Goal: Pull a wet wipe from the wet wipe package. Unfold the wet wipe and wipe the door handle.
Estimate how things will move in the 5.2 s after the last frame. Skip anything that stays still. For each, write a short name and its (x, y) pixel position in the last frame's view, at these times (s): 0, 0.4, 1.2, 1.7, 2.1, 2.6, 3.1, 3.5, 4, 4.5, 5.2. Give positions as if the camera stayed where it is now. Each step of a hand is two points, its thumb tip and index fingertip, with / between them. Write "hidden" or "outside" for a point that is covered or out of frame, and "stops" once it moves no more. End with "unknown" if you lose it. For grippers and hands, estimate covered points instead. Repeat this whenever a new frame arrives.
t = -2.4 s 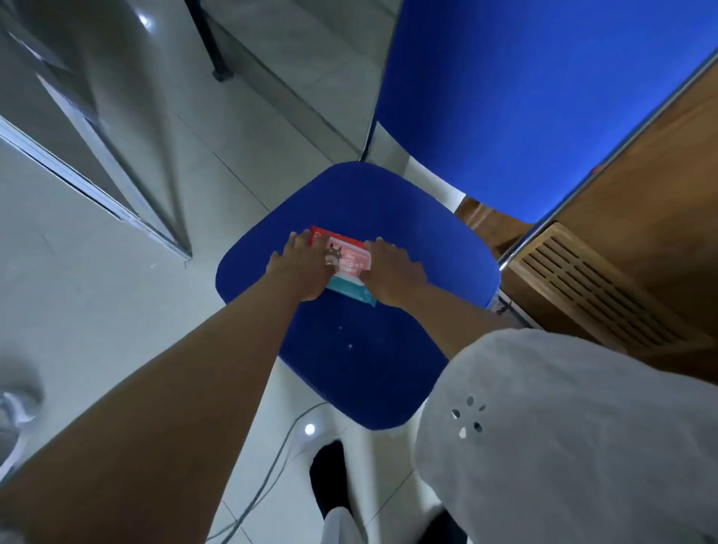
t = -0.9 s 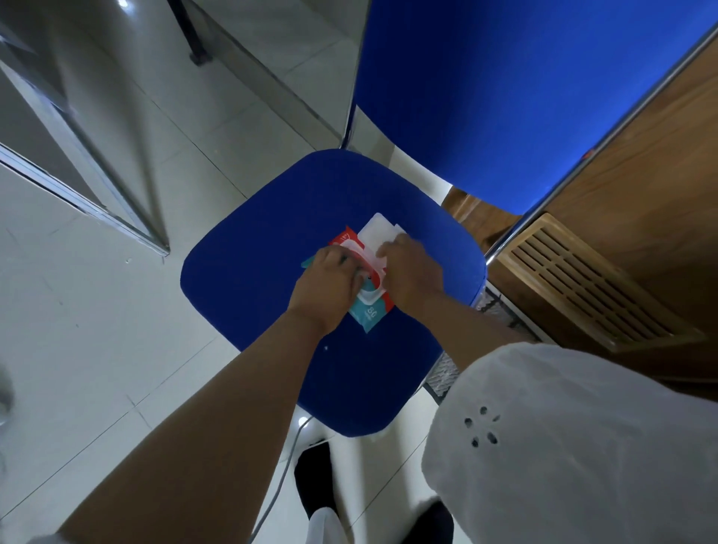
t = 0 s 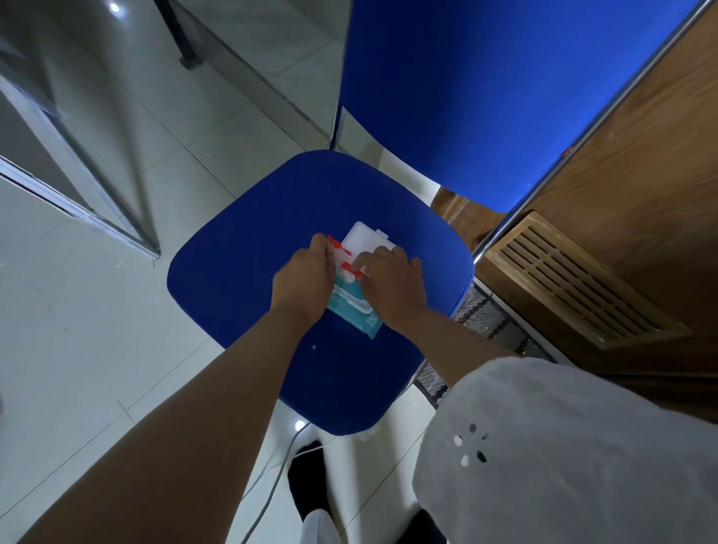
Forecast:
red and teal wet wipe package: (349, 285) (345, 294) (360, 300) (361, 295) (361, 293) (375, 301) outside outside hidden hidden hidden
white wet wipe: hidden hidden (378, 272) (407, 309) (435, 334) (421, 315) outside hidden hidden hidden hidden
left hand: (331, 248)/(325, 248) (331, 261)/(329, 263) (337, 267)/(333, 266) (355, 286)/(346, 279) (347, 302)/(352, 283) (365, 284)/(370, 280) outside unknown
right hand: (363, 268)/(356, 257) (359, 270)/(355, 267) (389, 245)/(381, 242) (403, 236)/(389, 266) (374, 269)/(378, 297) (394, 293)/(393, 263) outside unknown

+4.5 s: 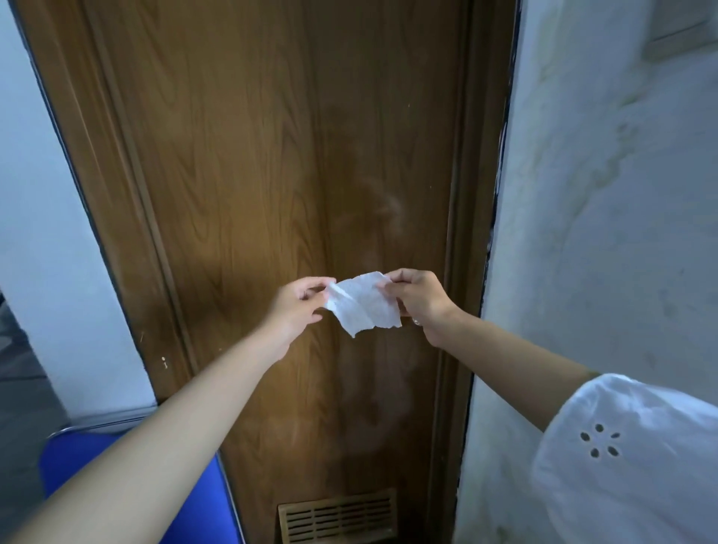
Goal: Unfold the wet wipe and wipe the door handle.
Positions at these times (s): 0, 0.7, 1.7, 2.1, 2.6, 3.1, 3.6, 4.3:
white wet wipe: (363, 303) (365, 314) (349, 321) (337, 327) (351, 331) (380, 316) (384, 306) (410, 302)
left hand: (328, 291)/(337, 279) (368, 311)/(365, 315) (339, 303)/(343, 306) (323, 308)/(331, 308) (335, 309)/(347, 318) (367, 303)/(364, 307) (371, 294)/(364, 285) (402, 299)/(406, 298)
right hand: (380, 281)/(376, 286) (377, 268)/(373, 276) (334, 308)/(335, 309) (330, 323)/(330, 322) (344, 325)/(348, 317) (368, 290)/(374, 293) (398, 281)/(393, 285) (420, 290)/(427, 285)

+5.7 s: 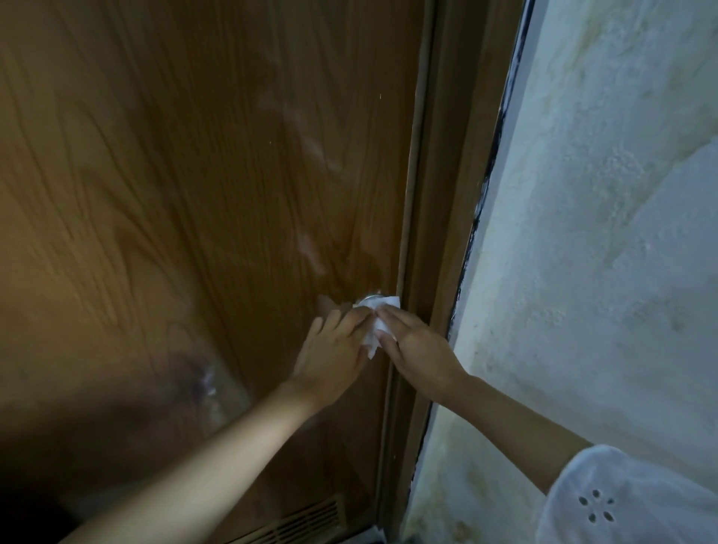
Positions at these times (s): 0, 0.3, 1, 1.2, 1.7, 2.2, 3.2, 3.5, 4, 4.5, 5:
white wet wipe: (378, 319) (378, 318) (381, 316) (383, 317) (393, 318) (376, 319) (370, 307) (388, 321) (401, 329) (382, 316) (370, 331)
left hand: (366, 350)/(376, 317) (364, 354)/(372, 314) (370, 338)/(378, 310) (386, 326)/(387, 306) (386, 327)/(386, 310) (371, 326)/(372, 313) (350, 330)/(372, 336) (386, 327)/(394, 302) (400, 328)/(404, 299) (377, 330)/(376, 306) (374, 342)/(387, 332)
right hand: (375, 328)/(376, 302) (382, 324)/(379, 298) (379, 320)/(374, 309) (400, 317)/(386, 315) (397, 323)/(390, 312) (390, 326)/(372, 305) (366, 338)/(360, 318) (387, 326)/(379, 314) (375, 353)/(369, 336) (399, 317)/(382, 316) (367, 348)/(368, 330)

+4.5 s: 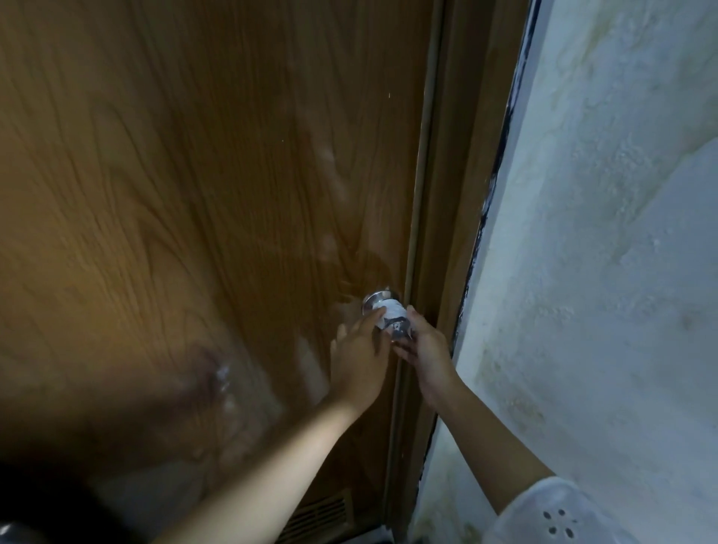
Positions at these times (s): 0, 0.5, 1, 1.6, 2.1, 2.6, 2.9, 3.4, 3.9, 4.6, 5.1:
white wet wipe: (390, 312) (379, 326) (405, 341) (400, 331) (391, 345) (396, 330) (403, 327) (395, 324) (387, 335) (391, 345) (408, 307)
left hand: (385, 325)/(385, 302) (382, 337)/(395, 328) (395, 348)/(406, 339) (375, 332)/(391, 300) (374, 332)/(391, 299) (370, 333)/(390, 298) (376, 328)/(390, 297) (383, 328)/(388, 301) (377, 332)/(388, 297) (374, 341)/(386, 301) (359, 341)/(377, 310)
right hand: (407, 313)/(390, 312) (375, 343)/(377, 326) (403, 341)/(405, 333) (406, 326)/(404, 321) (392, 340)/(390, 336) (401, 328)/(398, 321) (404, 324)/(403, 322) (400, 318)/(400, 313) (393, 327)/(391, 322) (397, 347)/(388, 334) (400, 321)/(391, 301)

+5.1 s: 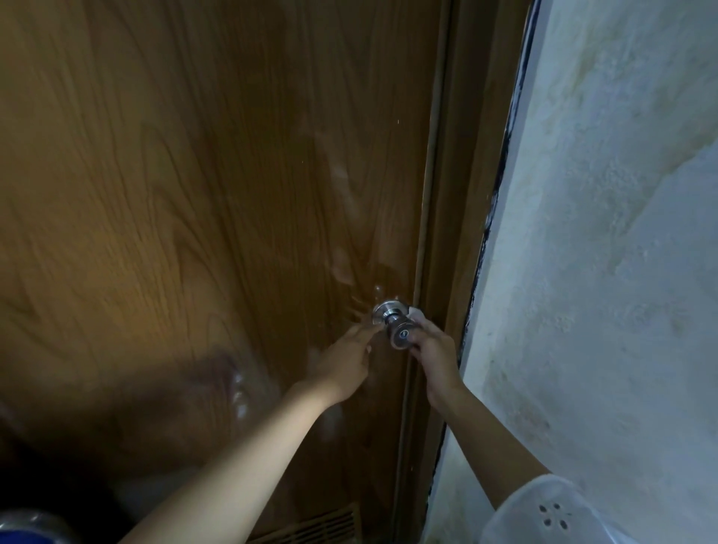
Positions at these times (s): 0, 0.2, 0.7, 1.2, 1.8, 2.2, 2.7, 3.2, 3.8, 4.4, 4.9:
white wet wipe: (415, 315) (408, 307) (380, 347) (375, 344) (368, 345) (400, 367) (390, 393) (388, 312) (399, 335) (396, 350) (399, 355)
left hand: (368, 348)/(386, 318) (368, 339)/(381, 309) (364, 337)/(362, 329) (375, 344)/(379, 346) (340, 341)/(355, 341) (354, 358)/(337, 342) (403, 378)/(400, 370) (383, 304)/(375, 297) (379, 337)/(378, 318) (380, 342)/(389, 333) (372, 321)/(394, 331)
right hand: (407, 329)/(399, 309) (398, 326)/(392, 311) (385, 347)/(392, 328) (374, 350)/(380, 332) (397, 349)/(398, 343) (415, 340)/(412, 334) (428, 336)/(427, 326) (420, 320)/(424, 306) (407, 338)/(422, 314) (379, 331)/(383, 332) (378, 325)/(395, 326)

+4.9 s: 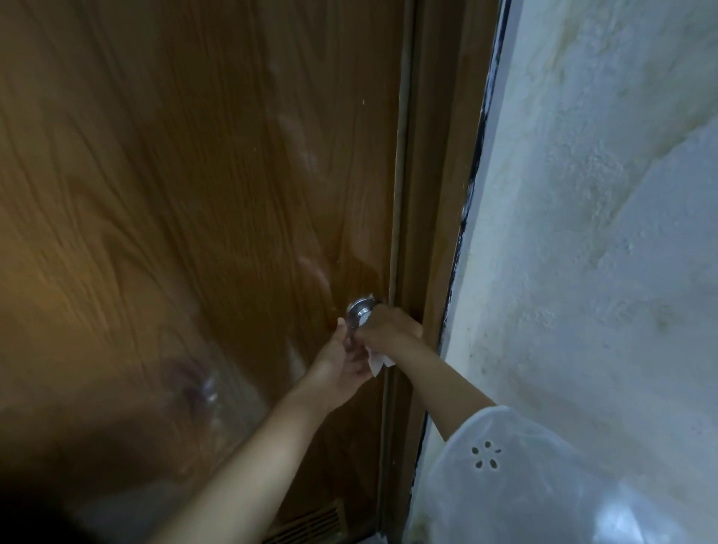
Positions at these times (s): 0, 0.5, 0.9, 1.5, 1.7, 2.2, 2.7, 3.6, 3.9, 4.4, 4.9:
white wet wipe: (377, 356) (388, 332) (390, 331) (384, 329) (383, 327) (376, 322) (374, 331) (380, 318) (376, 346) (378, 348) (363, 347)
left hand: (346, 321)/(371, 330) (393, 312)/(400, 319) (402, 315)/(394, 319) (381, 308)/(394, 309) (387, 308)/(396, 309) (404, 320)/(395, 326) (376, 331)/(372, 312) (350, 309)/(349, 297) (372, 317)/(370, 304) (345, 312)/(359, 303) (362, 324)/(355, 307)
right hand: (353, 325)/(372, 324) (384, 316)/(386, 313) (405, 314)/(394, 310) (406, 310)/(398, 309) (412, 305)/(400, 305) (406, 311)/(390, 310) (377, 316)/(378, 313) (389, 297)/(378, 296) (369, 308)/(360, 302) (382, 309)/(374, 310) (362, 338)/(365, 321)

